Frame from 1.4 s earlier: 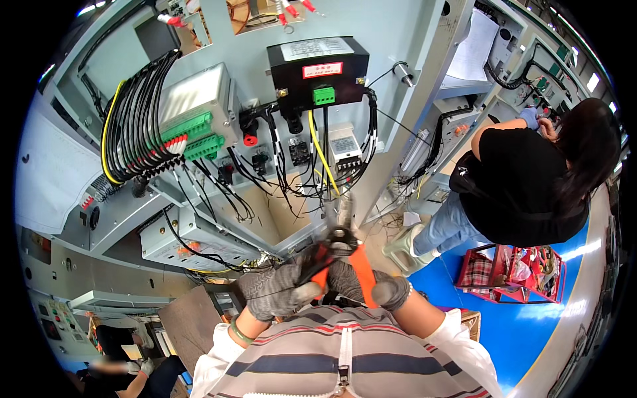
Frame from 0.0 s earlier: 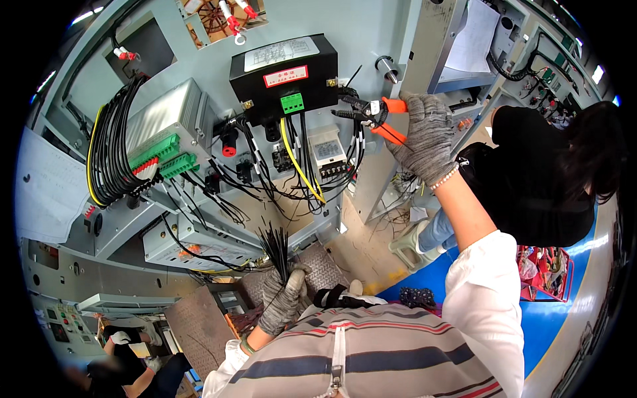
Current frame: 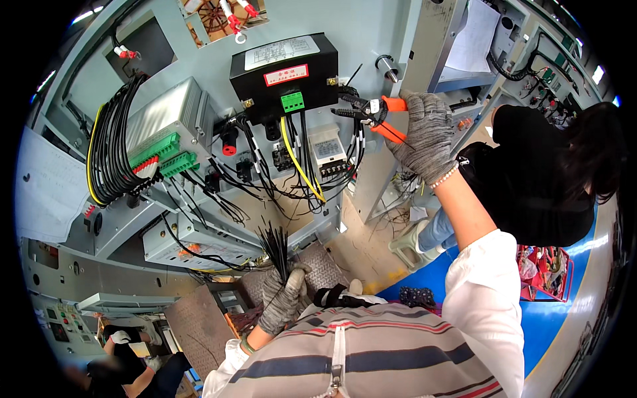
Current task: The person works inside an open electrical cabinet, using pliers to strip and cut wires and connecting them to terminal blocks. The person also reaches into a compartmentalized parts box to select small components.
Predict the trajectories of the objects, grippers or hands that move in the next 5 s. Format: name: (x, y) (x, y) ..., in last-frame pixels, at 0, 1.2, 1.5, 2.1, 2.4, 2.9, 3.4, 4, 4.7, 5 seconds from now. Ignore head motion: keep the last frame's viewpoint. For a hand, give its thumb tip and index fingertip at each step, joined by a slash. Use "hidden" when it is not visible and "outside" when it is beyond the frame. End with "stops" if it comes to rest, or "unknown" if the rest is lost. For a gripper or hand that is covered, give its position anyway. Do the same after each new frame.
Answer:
orange-handled wire stripper pliers: (375, 113) (366, 109) (367, 108) (354, 109) (346, 113) (344, 115) (374, 152) (272, 161) (259, 161) (268, 212)
bunch of black cable tie ends: (277, 254) (278, 253) (271, 246) (391, 78) (415, 95) (401, 101) (332, 241) (173, 148) (252, 111) (223, 226)
left hand: (299, 270)/(307, 271) (299, 274)/(307, 276) (293, 260)/(296, 256) (350, 74)/(341, 53) (372, 88)/(368, 76) (365, 106)/(357, 86) (318, 252)/(329, 217) (195, 179)/(183, 154) (201, 135)/(195, 124) (227, 265)/(222, 240)
right hand: (393, 136)/(405, 93) (360, 147)/(394, 117) (362, 146)/(396, 115) (343, 146)/(378, 120) (326, 152)/(367, 130) (327, 150)/(364, 128) (356, 190)/(386, 154) (265, 210)/(300, 162) (274, 180)/(288, 168) (277, 234)/(286, 206)

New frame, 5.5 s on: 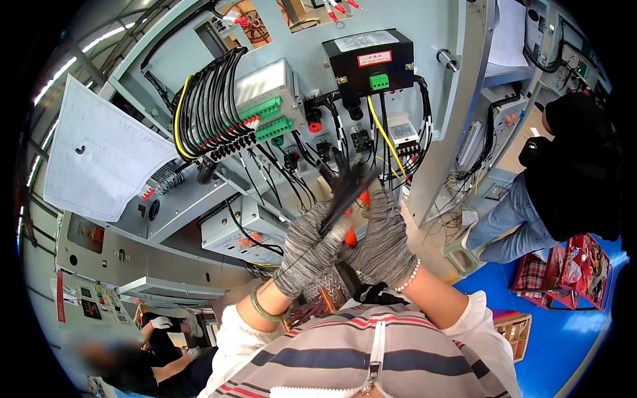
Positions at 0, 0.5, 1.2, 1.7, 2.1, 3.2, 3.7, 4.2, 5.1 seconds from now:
orange-handled wire stripper pliers: (346, 202) (339, 132) (325, 122) (326, 120) (361, 183) (460, 267) (459, 276) (464, 274) (383, 277)
bunch of black cable tie ends: (344, 196) (359, 115) (365, 111) (370, 115) (368, 213) (299, 269) (288, 302) (289, 282) (212, 234)
left hand: (345, 220)/(339, 205) (302, 116)/(309, 92) (306, 98)/(299, 93) (317, 102)/(316, 93) (314, 200)/(314, 179) (310, 279)/(316, 283) (299, 312)/(305, 311) (298, 286)/(307, 285) (227, 236)/(231, 233)
right hand: (338, 242)/(361, 183) (340, 176)/(368, 128) (314, 167)/(350, 122) (321, 164)/(349, 128) (352, 225)/(364, 189) (445, 284)/(444, 278) (447, 294)/(445, 283) (453, 292)/(452, 285) (374, 296)/(381, 279)

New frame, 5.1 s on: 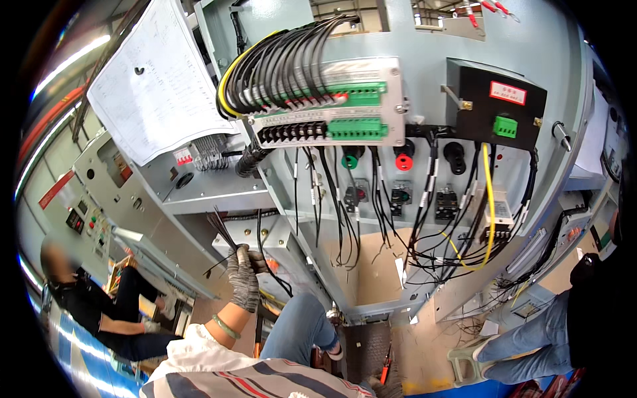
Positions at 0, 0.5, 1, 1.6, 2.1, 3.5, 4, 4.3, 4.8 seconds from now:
orange-handled wire stripper pliers: (386, 364) (316, 305) (233, 214) (215, 188) (211, 184) hidden (219, 181) stops
bunch of black cable tie ends: (227, 236) (225, 211) (205, 174) (217, 172) (220, 172) (209, 177) stops
grey cabinet door with wired components: (410, 127) (410, 127) (410, 127) (410, 127) (410, 127) (410, 127) (410, 127) (410, 127) (393, 116)
left hand: (242, 247)/(248, 247) (229, 232)/(238, 228) (198, 195)/(199, 181) (206, 180)/(208, 165) (204, 174)/(206, 167) (283, 152)/(259, 130) (291, 146)/(265, 131) (293, 144)/(267, 128) (285, 140)/(278, 106)
right hand: (366, 381)/(382, 365) (310, 325)/(334, 302) (252, 245)/(262, 208) (241, 208)/(248, 176) (230, 205)/(234, 179) (349, 144)/(395, 122) (335, 133)/(362, 112) (343, 131)/(365, 116) (387, 150)/(413, 137)

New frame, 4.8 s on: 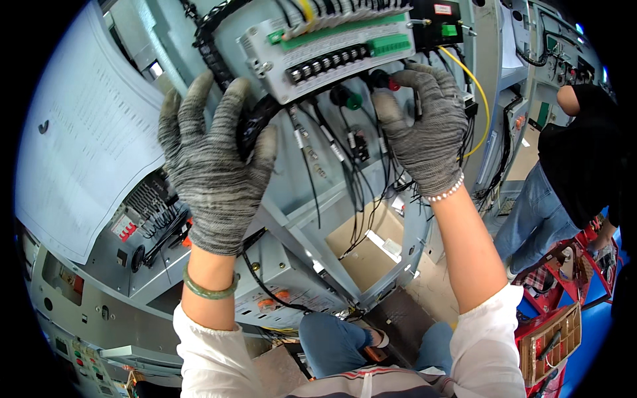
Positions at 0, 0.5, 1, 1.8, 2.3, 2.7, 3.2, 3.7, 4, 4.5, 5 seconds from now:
grey cabinet door with wired components: (383, 58) (358, 62) (373, 85) (423, 75) (413, 61) (414, 66) (428, 63) (421, 68) (422, 71) stops
black wire with white label: hidden hidden hidden (359, 174) (359, 174) (359, 174) (359, 174) (359, 174) (359, 174) (350, 169) (343, 164)
left hand: (258, 131)/(245, 83) (229, 142)/(217, 99) (235, 170)/(207, 130) (269, 130)/(247, 107) (262, 108)/(242, 85) (257, 113)/(234, 94) (336, 138)/(315, 115) (313, 115)/(310, 106) (341, 118)/(322, 120) (345, 121)/(331, 115) (334, 122)/(326, 113)
right hand: (380, 98)/(401, 76) (470, 68)/(465, 73) (484, 90)/(476, 104) (530, 104)/(523, 114) (547, 107)/(538, 127) (544, 108)/(534, 126) (543, 110)/(534, 122) (542, 111)/(526, 121) stops

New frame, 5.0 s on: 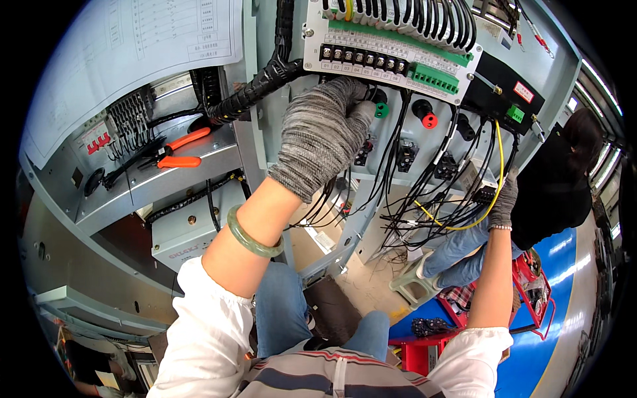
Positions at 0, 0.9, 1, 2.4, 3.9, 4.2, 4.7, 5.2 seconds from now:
black wire with white label: (365, 144) (361, 150) (360, 151) (373, 161) (380, 80) (391, 77) (393, 56) (393, 54)
left hand: (371, 108)/(361, 97) (361, 149)/(353, 116) (363, 149)/(354, 114) (383, 120)/(382, 97) (383, 86)/(388, 96) (395, 98)/(386, 94) (389, 97)/(380, 98) (389, 96)/(380, 96)
right hand: (513, 167)/(498, 173) (339, 184)/(345, 173) (338, 184)/(343, 176) (384, 170)/(379, 148) (389, 61)/(395, 60) (414, 49)/(405, 52) (434, 74)/(429, 57) (430, 74)/(424, 62)

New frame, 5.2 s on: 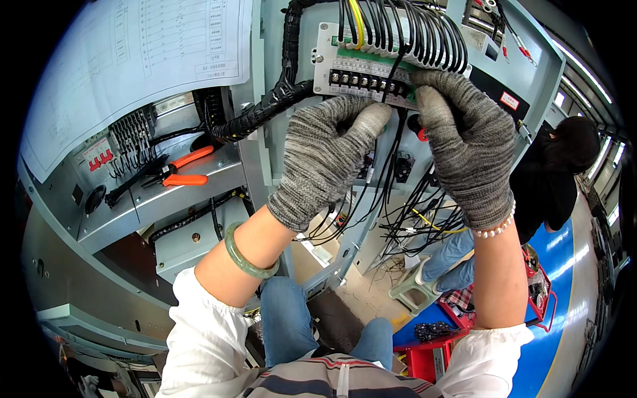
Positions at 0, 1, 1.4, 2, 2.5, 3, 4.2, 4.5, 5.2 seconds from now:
black wire with white label: (392, 76) (381, 71) (379, 74) (382, 86) (396, 89) stops
left hand: (388, 113)/(378, 112) (373, 106)/(368, 105) (377, 104)/(370, 105) (364, 134)/(373, 121) (360, 138)/(362, 104) (388, 137)/(385, 128) (392, 103)/(397, 106) (389, 107)/(393, 107) (344, 125)/(352, 117)
right hand: (425, 93)/(419, 81) (396, 91)/(389, 70) (395, 84)/(384, 73) (381, 88)/(389, 72) (398, 86)/(404, 74) stops

